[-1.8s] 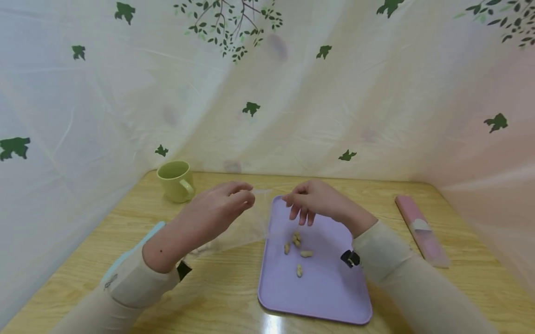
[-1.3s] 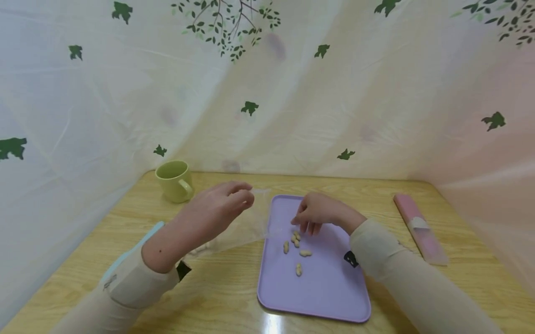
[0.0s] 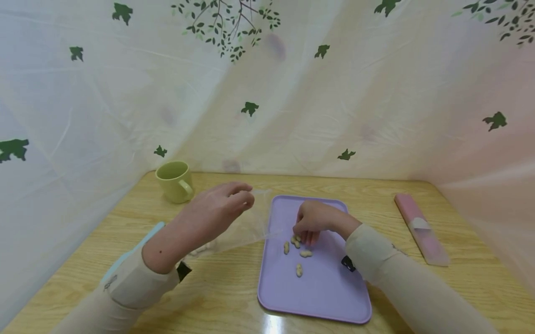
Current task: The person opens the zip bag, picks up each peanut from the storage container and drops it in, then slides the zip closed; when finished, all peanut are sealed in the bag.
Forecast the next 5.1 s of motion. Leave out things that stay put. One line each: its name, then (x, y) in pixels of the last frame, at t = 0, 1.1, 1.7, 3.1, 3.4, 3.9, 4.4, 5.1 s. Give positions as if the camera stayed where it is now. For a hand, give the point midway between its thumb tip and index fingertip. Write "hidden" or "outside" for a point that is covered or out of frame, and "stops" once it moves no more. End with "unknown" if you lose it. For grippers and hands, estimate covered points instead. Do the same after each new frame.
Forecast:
peanut in shell: (298, 238) (277, 220) hidden hidden hidden hidden hidden hidden
peanut in shell: (295, 243) (295, 243) (295, 243) (294, 245) (294, 245) (296, 225) (280, 223) hidden
right hand: (299, 234) (276, 215) (272, 207) (292, 242) (293, 243) (296, 227) (279, 221) (282, 210)

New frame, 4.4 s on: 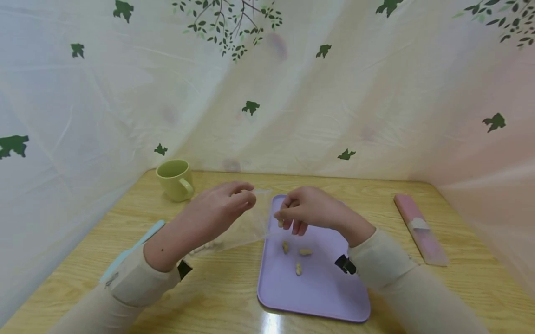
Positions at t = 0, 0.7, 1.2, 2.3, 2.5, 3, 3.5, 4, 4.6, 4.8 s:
peanut in shell: (305, 251) (305, 251) (305, 251) (300, 237) (298, 229) (285, 219) hidden hidden hidden hidden
right hand: (280, 220) (283, 209) (303, 240) (301, 239) (298, 229) (283, 219) (274, 219) (294, 225) (288, 246) (286, 248)

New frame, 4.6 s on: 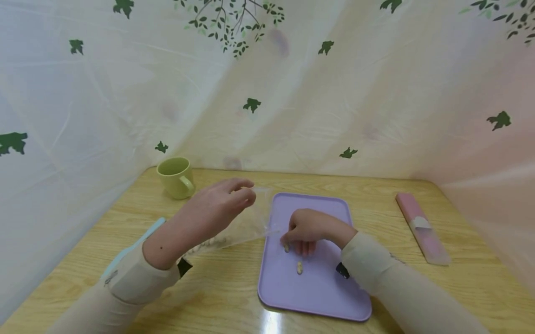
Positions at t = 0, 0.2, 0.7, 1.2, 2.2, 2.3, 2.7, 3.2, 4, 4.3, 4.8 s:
peanut in shell: (286, 247) (286, 247) (288, 243) (295, 224) hidden hidden hidden hidden hidden hidden hidden
peanut in shell: (299, 267) (299, 267) (299, 267) (299, 267) (299, 267) (299, 267) (299, 267) (299, 268) (299, 251) (291, 227) (272, 210)
right hand: (290, 245) (288, 248) (291, 243) (295, 224) (275, 220) (277, 218) (294, 229) (300, 264) (301, 248) (291, 223) (272, 209)

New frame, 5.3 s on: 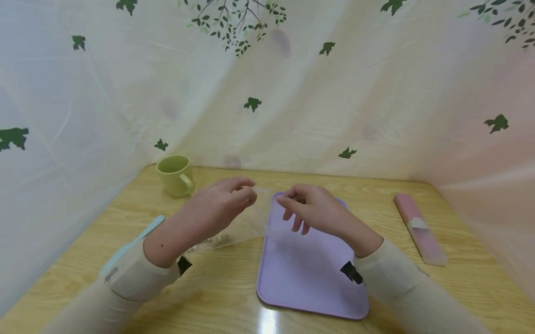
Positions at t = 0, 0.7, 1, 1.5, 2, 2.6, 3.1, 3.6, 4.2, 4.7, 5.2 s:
clear plastic zip bag: (235, 222) (235, 223) (234, 224) (236, 224) (231, 220) (237, 208) (232, 206) (230, 208) (231, 214) stops
left hand: (254, 202) (253, 203) (253, 203) (257, 205) (259, 177) (225, 157) (214, 148) (225, 157) (246, 176) stops
right hand: (279, 206) (283, 225) (279, 236) (266, 239) (264, 240) (287, 205) (300, 191) (275, 201) (269, 186) stops

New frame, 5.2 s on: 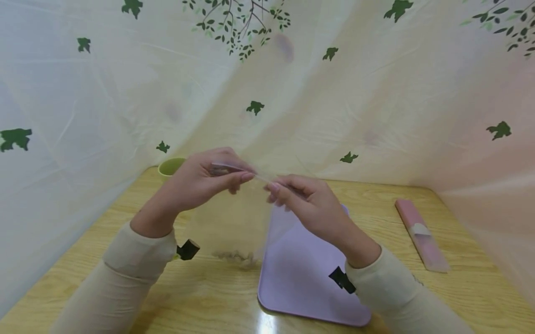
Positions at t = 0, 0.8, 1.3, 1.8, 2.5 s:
clear plastic zip bag: (232, 217) (232, 220) (232, 220) (231, 219) (220, 218)
left hand: (252, 177) (253, 183) (252, 183) (241, 175) (223, 166)
right hand: (270, 191) (262, 190) (265, 191) (272, 197) (285, 195)

